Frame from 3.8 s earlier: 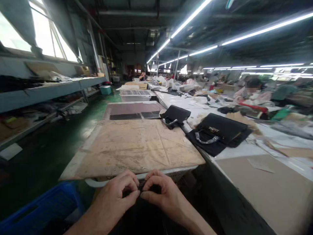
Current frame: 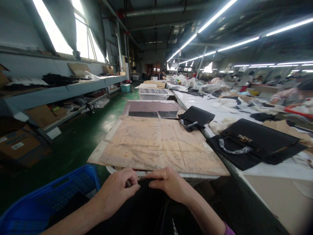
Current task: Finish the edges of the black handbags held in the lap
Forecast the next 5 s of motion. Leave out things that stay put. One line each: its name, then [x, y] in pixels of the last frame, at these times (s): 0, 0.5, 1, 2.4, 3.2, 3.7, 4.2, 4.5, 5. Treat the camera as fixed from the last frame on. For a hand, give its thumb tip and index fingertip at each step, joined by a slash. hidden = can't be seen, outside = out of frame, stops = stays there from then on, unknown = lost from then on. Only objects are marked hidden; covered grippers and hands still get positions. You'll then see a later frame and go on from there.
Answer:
black handbag with checkered lining: [140, 210] [141, 212] [125, 226] [126, 226] [125, 234] outside [132, 234] outside outside
left hand: [138, 185]/[134, 190] [139, 185]/[136, 185] [136, 191]/[133, 182] [106, 215]/[102, 219] [97, 225]/outside [105, 231]/outside [125, 210]/[117, 220] [131, 205]/[124, 212] [117, 222]/[107, 228]
right hand: [150, 186]/[140, 180] [151, 187]/[143, 185] [139, 189]/[134, 192] [147, 179]/[146, 182] [137, 189]/[133, 194] [137, 194]/[132, 198] [138, 198]/[131, 202] [136, 196]/[130, 200] [135, 199]/[130, 203]

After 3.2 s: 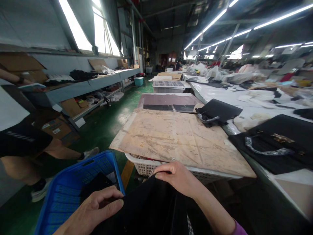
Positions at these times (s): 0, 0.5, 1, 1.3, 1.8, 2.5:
black handbag with checkered lining: [148, 210] [149, 213] [154, 212] [152, 213] [145, 221] [145, 212]
left hand: [125, 198]/[125, 207] [132, 205]/[119, 213] [147, 192]/[140, 199] [152, 188]/[146, 193] [141, 199]/[132, 203] [112, 206]/[104, 223]
right hand: [158, 176]/[153, 180] [158, 180]/[153, 183] [158, 184]/[152, 186] [157, 182]/[151, 184] [156, 184]/[151, 187] [162, 174]/[159, 177]

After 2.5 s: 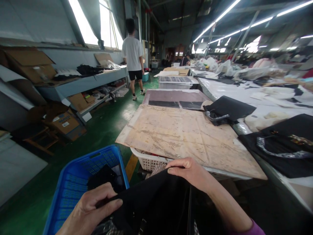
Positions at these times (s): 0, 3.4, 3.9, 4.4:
black handbag with checkered lining: [152, 205] [197, 224] [195, 219] [196, 220]
left hand: [120, 197]/[113, 212] [185, 192]/[187, 187] [185, 192]/[190, 184] [196, 190]/[191, 189]

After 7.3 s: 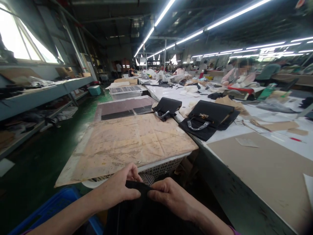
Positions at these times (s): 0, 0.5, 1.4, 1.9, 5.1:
black handbag with checkered lining: [141, 214] [138, 214] [148, 231] outside [141, 224]
left hand: [139, 194]/[139, 182] [135, 193]/[138, 192] [144, 190]/[140, 198] [146, 191]/[139, 198] unknown
right hand: [150, 195]/[160, 203] [147, 197]/[136, 198] [151, 202]/[165, 210] [196, 232]/outside [158, 218]/[155, 199]

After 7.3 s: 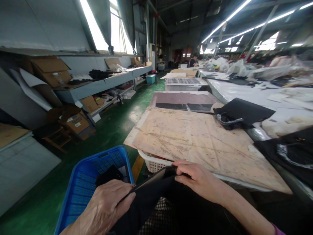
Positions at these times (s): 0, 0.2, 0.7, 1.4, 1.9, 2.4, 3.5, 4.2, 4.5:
black handbag with checkered lining: [169, 206] [169, 208] [171, 211] [176, 212] [180, 215] [175, 212] [177, 214] [177, 212] [176, 210]
left hand: [133, 193]/[138, 191] [135, 196]/[139, 189] [139, 196]/[144, 186] [142, 194]/[145, 186] [157, 196]/[157, 187] [148, 188]/[149, 190] [159, 187]/[155, 190] [162, 188]/[158, 186] [161, 185]/[161, 178]
right hand: [176, 177]/[183, 182] [174, 178]/[183, 185] [175, 177]/[182, 181] [174, 183]/[178, 186] [178, 180]/[180, 185] [171, 178]/[174, 182] [173, 178]/[173, 184] [172, 175]/[172, 179] [171, 173]/[171, 177]

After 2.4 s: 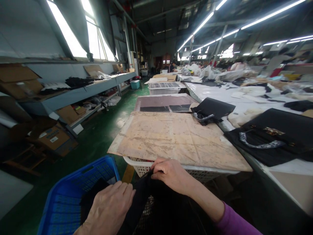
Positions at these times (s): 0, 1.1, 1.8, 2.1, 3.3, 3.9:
black handbag with checkered lining: [156, 209] [159, 211] [160, 208] [158, 207] [148, 207] [147, 204]
left hand: [129, 191]/[132, 194] [142, 189]/[139, 193] [144, 189]/[142, 188] [143, 187]/[144, 179] [115, 207]/[117, 198] [113, 195]/[113, 208]
right hand: [152, 177]/[155, 180] [154, 177]/[154, 183] [154, 174]/[154, 177] [152, 173]/[153, 176] [144, 173]/[139, 177] [146, 173]/[143, 178]

